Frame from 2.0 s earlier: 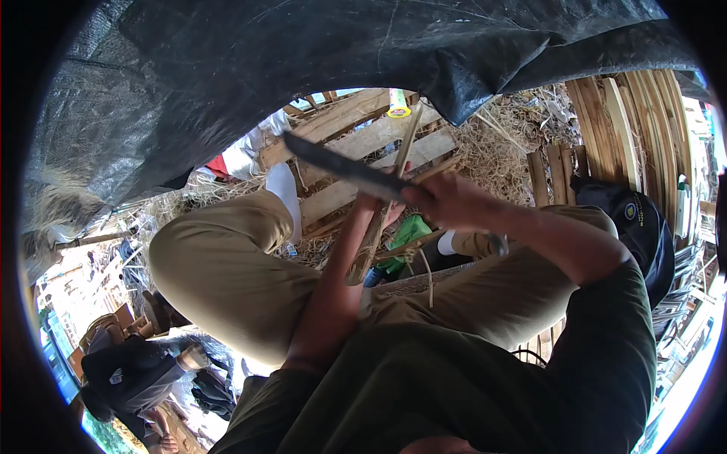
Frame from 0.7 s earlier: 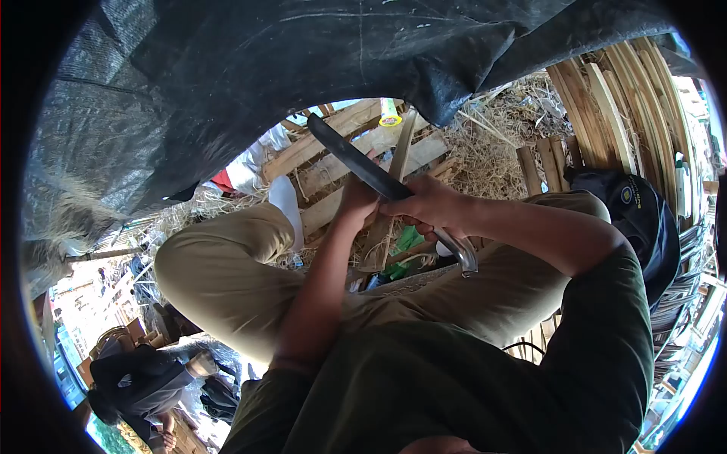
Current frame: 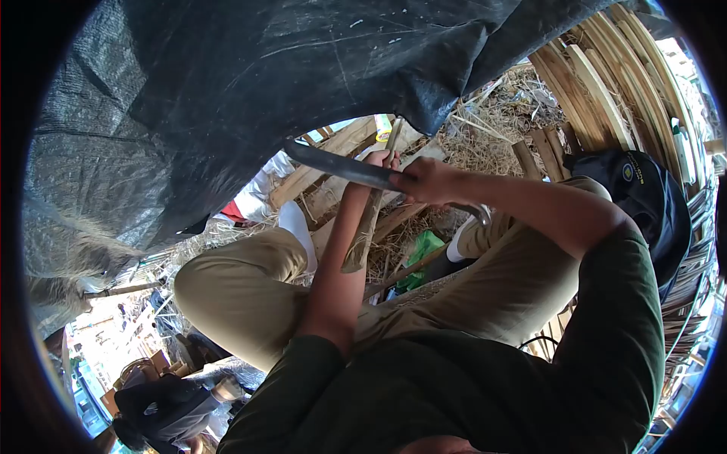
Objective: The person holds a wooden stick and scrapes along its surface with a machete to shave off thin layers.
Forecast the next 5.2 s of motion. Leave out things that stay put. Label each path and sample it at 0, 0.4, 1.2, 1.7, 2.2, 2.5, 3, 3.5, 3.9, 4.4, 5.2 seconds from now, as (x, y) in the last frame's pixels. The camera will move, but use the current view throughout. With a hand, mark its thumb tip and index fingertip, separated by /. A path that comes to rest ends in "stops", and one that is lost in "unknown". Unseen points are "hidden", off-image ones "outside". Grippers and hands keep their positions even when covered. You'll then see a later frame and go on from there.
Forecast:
machete: (375, 177) (374, 188) (365, 201) (360, 204) (375, 184) (376, 189) (356, 215) (386, 178) (358, 214) (377, 185) (361, 216)
wooden stick: (376, 194) (383, 207) (382, 206) (381, 202) (380, 206) (385, 208) (383, 204) stops
right hand: (392, 181)/(414, 201) (389, 189)/(409, 206) (383, 201)/(404, 215) (379, 208)/(397, 225) (388, 185)/(411, 203) (396, 191)/(415, 208) (375, 215)/(397, 228) (399, 178)/(420, 200) (377, 215)/(402, 235) (389, 211)/(403, 229) (371, 226)/(410, 248)

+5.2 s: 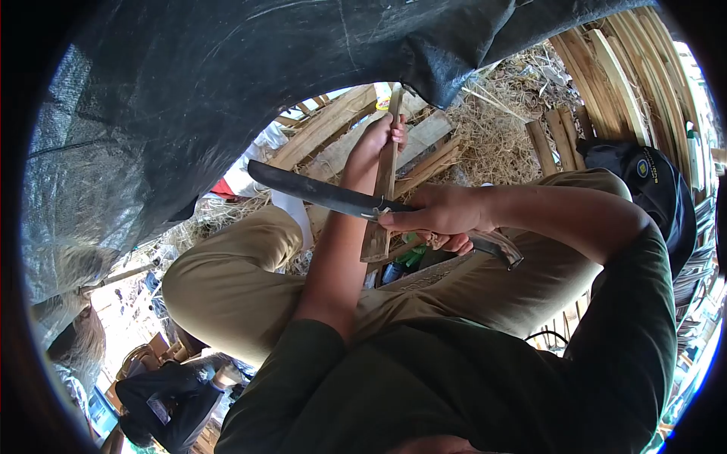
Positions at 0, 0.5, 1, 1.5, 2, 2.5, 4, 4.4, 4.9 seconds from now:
machete: (369, 207) (372, 192) (359, 215) (360, 240) (427, 130) (430, 121) (411, 168) (396, 172) (373, 174)
wooden stick: (385, 177) (386, 170) (387, 174) (364, 171) (355, 175) (359, 174) (381, 180) (369, 184) (362, 178)
left hand: (391, 112)/(404, 119) (400, 113)/(407, 115) (395, 115)/(406, 121) (384, 115)/(391, 118) (377, 114)/(381, 120) (380, 117)/(382, 126) (371, 191)/(385, 201) (355, 202)/(374, 209) (339, 210)/(367, 214)
right hand: (382, 220)/(426, 243) (394, 199)/(438, 231) (378, 235)/(418, 247) (400, 231)/(451, 271) (422, 178)/(444, 173) (433, 148)/(444, 146) (430, 194)/(429, 186) (420, 190)/(427, 182) (424, 190)/(418, 180)

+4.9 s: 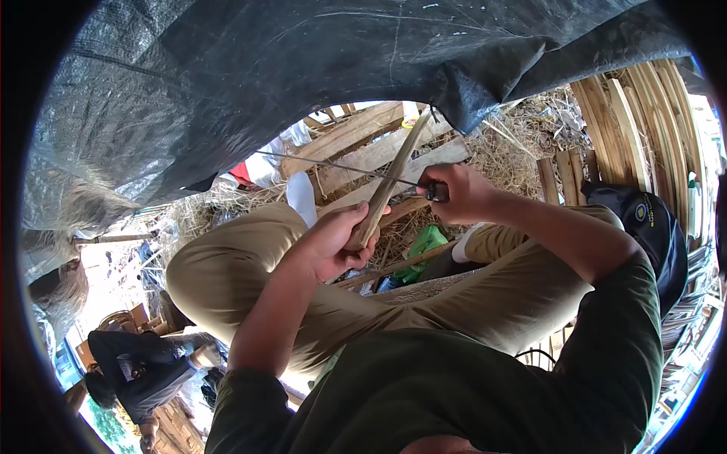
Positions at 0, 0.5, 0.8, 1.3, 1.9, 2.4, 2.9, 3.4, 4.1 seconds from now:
machete: (398, 180) (375, 200) (370, 221) (389, 181) (382, 179) (368, 200) (389, 185) (405, 162) (412, 158)
left hand: (365, 204)/(388, 213) (372, 210)/(393, 208) (382, 211)/(402, 212) (380, 210)/(400, 207) (372, 211)/(392, 210) (372, 218)/(394, 215) stops
right hand: (441, 202)/(436, 192) (399, 214)/(426, 228) (403, 226)/(431, 229) (409, 189)/(442, 196) (405, 183)/(439, 191) (390, 204)/(425, 202) (403, 184)/(444, 190) (414, 171)/(453, 176) (419, 162)/(455, 165)

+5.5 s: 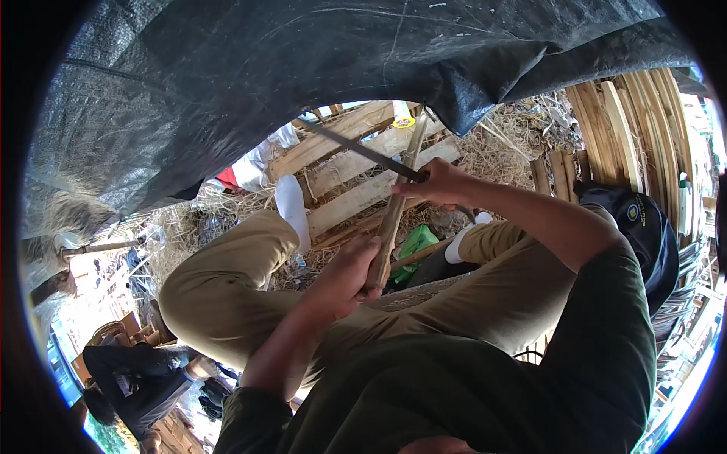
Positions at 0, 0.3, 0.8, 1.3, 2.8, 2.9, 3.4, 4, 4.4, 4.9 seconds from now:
machete: (401, 169) (422, 170) (379, 202) (391, 185) (389, 190) (385, 189) (383, 197) (379, 196) (376, 214) (410, 163)
wooden stick: (398, 200) (408, 208) (389, 210) (382, 203) (382, 202) (380, 204) stops
left hand: (375, 240)/(387, 250) (395, 223)/(411, 239) (391, 218)/(395, 226) (381, 219)/(385, 220) (377, 218)/(387, 222) (376, 218)/(386, 222) (381, 218)/(389, 224) (375, 221)/(383, 228) (382, 229)/(389, 237) (378, 226)/(387, 231)
right hand: (399, 193)/(417, 201) (408, 195)/(417, 202) (400, 217)/(428, 228) (409, 195)/(435, 193) (408, 196)/(444, 202) (404, 199)/(444, 208) (400, 204)/(447, 212) (401, 197)/(443, 198) (401, 216)/(439, 204) (448, 176)/(453, 170)

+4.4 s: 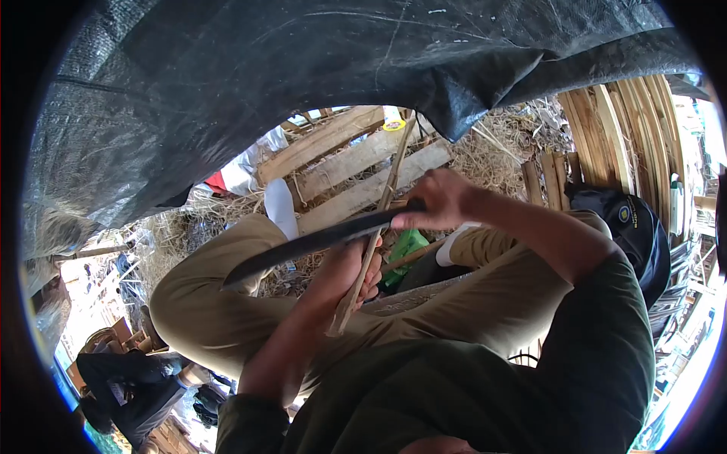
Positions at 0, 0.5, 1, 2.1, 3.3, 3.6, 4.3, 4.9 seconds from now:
machete: (369, 222) (402, 169) (374, 209) (405, 160) (434, 156) (438, 169) (447, 185) (426, 167)
wooden stick: (381, 219) (378, 218) (380, 221) (376, 229) (365, 237) (367, 234) (375, 233) (355, 233)
left hand: (376, 240)/(383, 248) (373, 237)/(381, 242) (372, 242)/(382, 252) (370, 258)/(376, 265) (349, 251)/(362, 270) (353, 248)/(367, 264) (370, 248)/(377, 255) (342, 261)/(352, 268)
right hand: (395, 225)/(432, 211) (441, 183)/(446, 176) (432, 205)/(431, 196) (436, 179)/(447, 168) (429, 180)/(433, 185) (428, 195)/(433, 199) (435, 212)/(440, 225) (448, 192)/(456, 193)

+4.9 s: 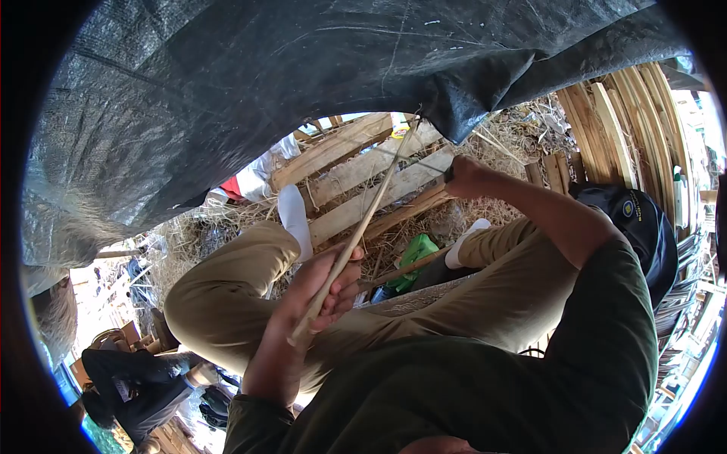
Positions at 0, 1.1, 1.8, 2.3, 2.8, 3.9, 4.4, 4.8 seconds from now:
machete: (431, 168) (384, 213) (384, 213) (411, 178) (414, 166) (429, 158) (427, 154) (425, 166)
wooden stick: (363, 225) (376, 226) (378, 230) (379, 229) (378, 226) (373, 236) (388, 237) (403, 248)
left hand: (352, 251)/(361, 257) (365, 246)/(374, 253) (365, 245)/(374, 259) (367, 243)/(376, 258) (364, 242)/(374, 256) (362, 259)/(370, 270) (375, 267)/(385, 280) (399, 237)/(415, 258)
right hand: (452, 192)/(460, 192) (434, 216)/(437, 208) (438, 216)/(442, 208) (444, 197)/(450, 190) (452, 179)/(456, 172) (460, 169)/(464, 161) (416, 169)/(423, 183) (414, 186)/(418, 193)

